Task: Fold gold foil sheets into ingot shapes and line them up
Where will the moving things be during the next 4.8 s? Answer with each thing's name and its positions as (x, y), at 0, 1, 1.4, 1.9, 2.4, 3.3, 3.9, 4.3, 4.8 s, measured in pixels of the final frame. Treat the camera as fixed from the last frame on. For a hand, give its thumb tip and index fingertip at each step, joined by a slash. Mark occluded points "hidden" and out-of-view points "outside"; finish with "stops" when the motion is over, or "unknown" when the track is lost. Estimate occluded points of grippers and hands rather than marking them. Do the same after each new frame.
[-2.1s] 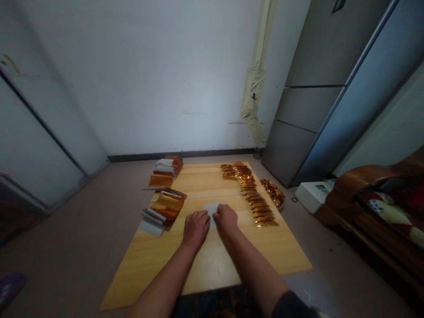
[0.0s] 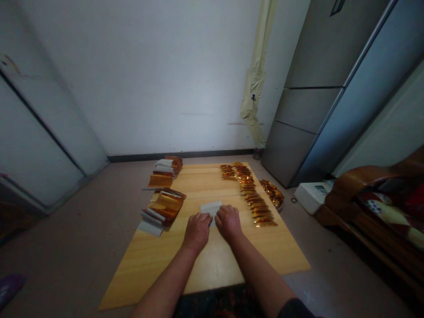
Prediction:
right hand: (216, 215)/(217, 216) (218, 211)/(215, 210) (213, 215)/(211, 212) (213, 216)/(210, 213) (211, 216)/(210, 214) (215, 217)/(216, 216) (225, 205)/(218, 201) (219, 216)/(214, 216) (217, 217)/(213, 214)

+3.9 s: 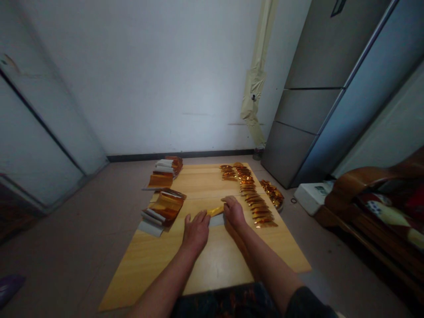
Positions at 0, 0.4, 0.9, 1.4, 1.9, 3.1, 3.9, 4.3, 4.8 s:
right hand: (226, 206)/(218, 201) (219, 216)/(214, 217) (217, 217)/(214, 215) (219, 208)/(216, 206) (214, 209)/(218, 204) (222, 226)/(217, 219) (221, 223)/(217, 218) (220, 218)/(218, 221) (221, 225)/(218, 222)

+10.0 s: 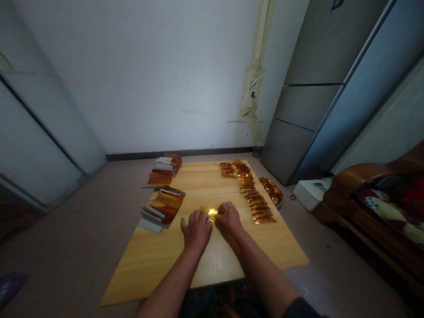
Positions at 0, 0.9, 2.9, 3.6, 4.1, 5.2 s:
left hand: (207, 221)/(209, 216) (200, 216)/(204, 217) (206, 225)/(208, 226) (202, 230)/(209, 225) (198, 233)/(209, 224) (199, 236)/(209, 224)
right hand: (219, 217)/(218, 213) (213, 229)/(211, 228) (214, 223)/(210, 222) (211, 224)/(209, 226) (209, 219)/(210, 221) (210, 217)/(209, 217)

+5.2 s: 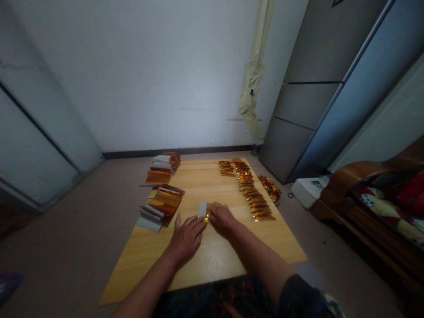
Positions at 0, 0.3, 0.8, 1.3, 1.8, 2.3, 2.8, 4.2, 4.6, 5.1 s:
left hand: (198, 234)/(208, 222) (198, 235)/(208, 223) (202, 232)/(209, 225) (203, 231)/(209, 225) (205, 228)/(208, 226) (198, 217)/(200, 217) (199, 215)/(199, 220) (202, 222)/(202, 221) stops
right hand: (209, 215)/(208, 215) (208, 215)/(207, 213) (213, 214)/(211, 215) (215, 216)/(212, 214) (213, 216)/(210, 214) (210, 223)/(211, 227) (210, 226)/(213, 228) (210, 224)/(210, 226) (209, 222)/(209, 223) (213, 220)/(214, 224)

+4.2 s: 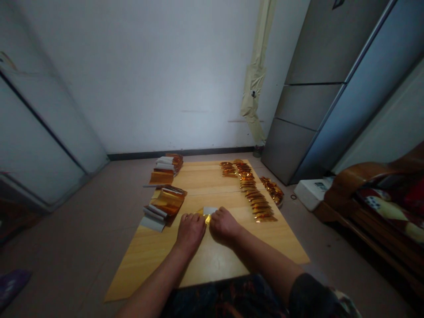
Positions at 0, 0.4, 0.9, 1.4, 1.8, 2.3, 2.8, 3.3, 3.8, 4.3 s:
right hand: (212, 225)/(212, 227) (211, 222)/(211, 223) (215, 221)/(216, 225) (213, 217)/(213, 219) (212, 215)/(212, 217) (212, 215)/(212, 217) (212, 215)/(212, 217) (216, 215)/(213, 216) (214, 219)/(212, 222) (213, 230)/(211, 230)

